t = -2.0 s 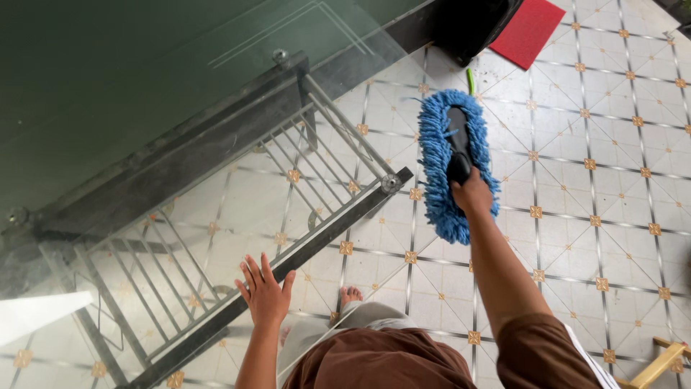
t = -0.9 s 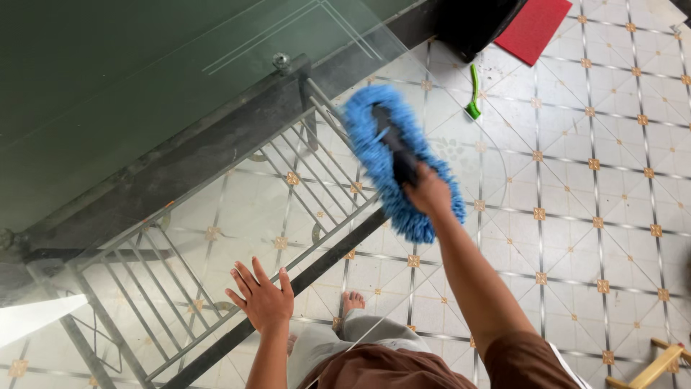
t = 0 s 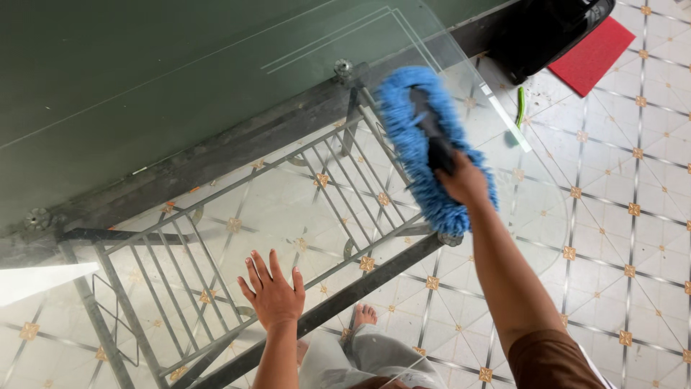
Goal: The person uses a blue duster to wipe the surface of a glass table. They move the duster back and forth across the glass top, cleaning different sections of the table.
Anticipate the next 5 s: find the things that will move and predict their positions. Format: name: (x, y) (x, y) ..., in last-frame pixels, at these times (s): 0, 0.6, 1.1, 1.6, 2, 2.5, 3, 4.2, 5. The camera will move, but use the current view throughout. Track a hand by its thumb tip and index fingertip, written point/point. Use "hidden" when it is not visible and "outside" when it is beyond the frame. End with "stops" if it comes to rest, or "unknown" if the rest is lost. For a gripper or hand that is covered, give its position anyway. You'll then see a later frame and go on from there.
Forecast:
blue fluffy duster with black handle: (436, 146) (403, 135) (436, 69) (350, 143) (474, 84) (340, 167) (499, 167) (173, 112) (248, 178)
left hand: (295, 270)/(271, 252) (294, 274)/(270, 253) (300, 276)/(276, 254) (300, 273)/(275, 250) (305, 273)/(281, 250) (335, 252)/(312, 230) (180, 269)/(144, 259) (150, 303)/(96, 299) (112, 330)/(76, 308)
right hand: (437, 176)/(453, 156) (413, 165)/(429, 144) (434, 107)/(459, 90) (371, 173)/(384, 142) (456, 114)/(486, 100) (361, 199)/(368, 166) (478, 179)/(512, 179) (187, 144)/(203, 110) (255, 206)/(267, 171)

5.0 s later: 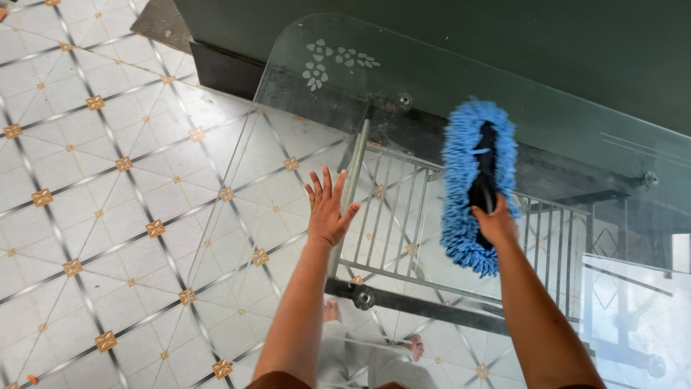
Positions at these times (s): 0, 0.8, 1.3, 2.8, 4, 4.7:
blue fluffy duster with black handle: (480, 184) (353, 296) (343, 269) (538, 303) (518, 320) outside
left hand: (360, 207)/(341, 173) (278, 283)/(258, 250) (346, 270)/(327, 238) (406, 307)/(392, 275) (450, 309)/(434, 273) (517, 334)/(507, 292)
right hand: (469, 207)/(495, 191) (374, 325)/(372, 290) (358, 299)/(357, 265) (518, 327)/(546, 310) (521, 373)/(549, 345) outside

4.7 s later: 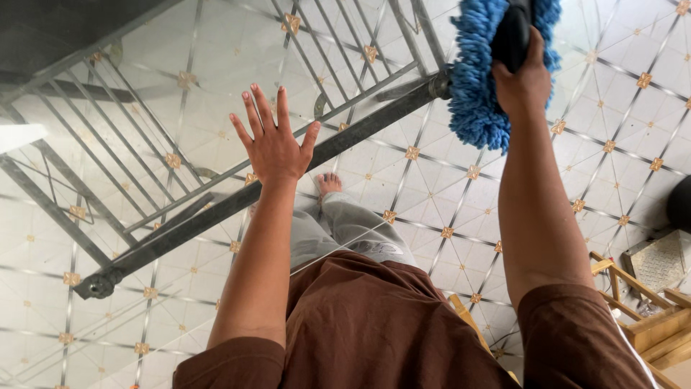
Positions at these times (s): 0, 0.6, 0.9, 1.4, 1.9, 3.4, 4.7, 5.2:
blue fluffy duster with black handle: (507, 38) (537, 61) (491, 15) (514, 69) outside outside (259, 87) (242, 86)
left hand: (317, 124)/(280, 89) (314, 129)/(282, 94) (312, 130)/(281, 94) (317, 129)/(288, 91) (314, 139)/(285, 102) (318, 107)/(287, 71) (193, 74)/(169, 65) unknown
right hand: (495, 70)/(532, 31) (519, 97)/(557, 62) (485, 40)/outside (500, 121)/(540, 86) (383, 57)/(403, 6) outside (318, 78)/(331, 40) unknown

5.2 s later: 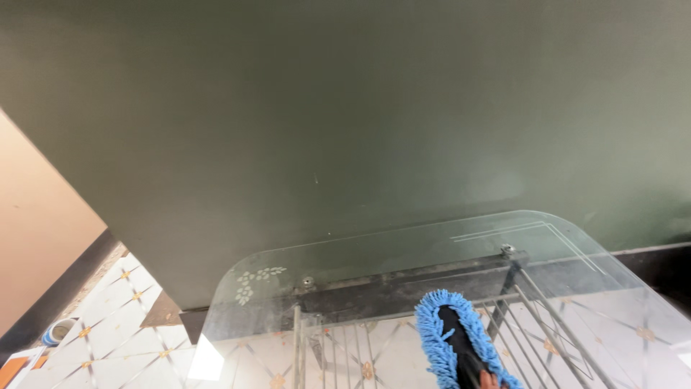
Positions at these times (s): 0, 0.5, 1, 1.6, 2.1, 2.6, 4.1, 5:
blue fluffy duster with black handle: outside outside outside (430, 387) outside outside outside outside

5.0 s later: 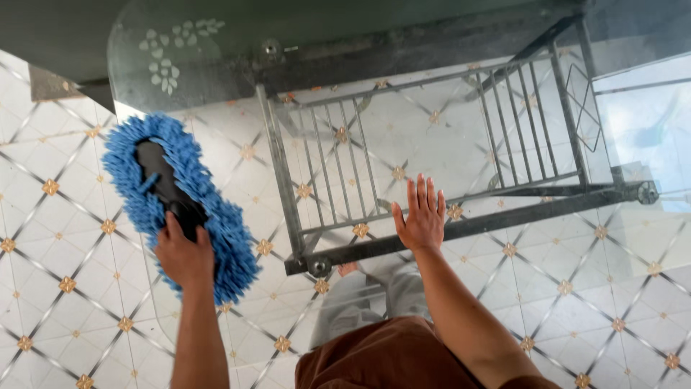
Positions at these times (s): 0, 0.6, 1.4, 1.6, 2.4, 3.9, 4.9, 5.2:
blue fluffy duster with black handle: (179, 205) (337, 202) (419, 201) (443, 190) (518, 232) (610, 218) (673, 197) (545, 197)
left hand: (202, 227)/(170, 213) (341, 227)/(326, 201) (402, 220)/(399, 207) (407, 224)/(399, 208) (398, 234)/(377, 217) (453, 232)/(434, 209) stops
right hand: (394, 205)/(411, 179) (401, 211)/(412, 187) (413, 230)/(427, 198) (459, 217)/(465, 184) (525, 261)/(540, 229) (610, 254)/(642, 231) (643, 221)/(685, 210) (551, 228)/(575, 206)

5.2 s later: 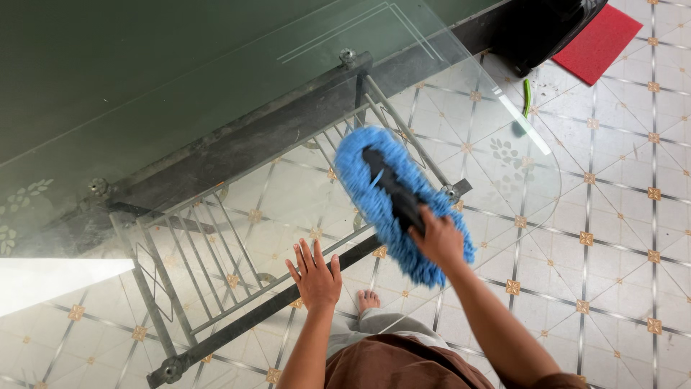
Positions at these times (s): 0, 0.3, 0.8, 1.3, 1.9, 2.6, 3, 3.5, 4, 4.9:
blue fluffy duster with black handle: (403, 203) (452, 203) (380, 194) (456, 158) (380, 203) (332, 200) (240, 193) (296, 146) (240, 181) (153, 179)
left hand: (335, 258)/(314, 241) (339, 257)/(314, 240) (346, 258)/(311, 236) (325, 281)/(301, 256) (230, 317)/(195, 310) (162, 359)/(122, 355) (138, 330)/(94, 329) (131, 324)/(87, 323) (129, 328)/(88, 325) (134, 330)/(89, 330)
right hand: (414, 230)/(427, 205) (455, 232)/(474, 208) (392, 221)/(403, 191) (444, 183)/(469, 165) (386, 232)/(401, 205) (342, 234)/(357, 206) (260, 225)/(264, 193) (297, 174)/(313, 147) (263, 216)/(269, 184) (168, 202)/(167, 172)

